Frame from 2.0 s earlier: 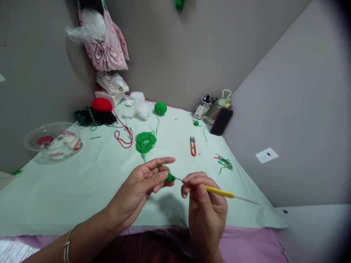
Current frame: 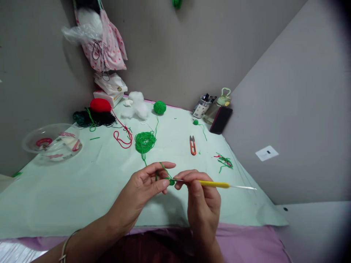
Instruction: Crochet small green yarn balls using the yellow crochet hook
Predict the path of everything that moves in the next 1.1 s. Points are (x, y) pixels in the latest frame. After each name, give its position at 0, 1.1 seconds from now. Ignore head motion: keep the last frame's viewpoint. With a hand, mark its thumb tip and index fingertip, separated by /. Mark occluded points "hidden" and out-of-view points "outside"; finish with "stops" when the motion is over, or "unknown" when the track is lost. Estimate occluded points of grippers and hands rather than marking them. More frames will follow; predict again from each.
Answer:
yellow crochet hook: (215, 184) (206, 200)
right hand: (194, 179)/(184, 181) (180, 184)/(173, 178)

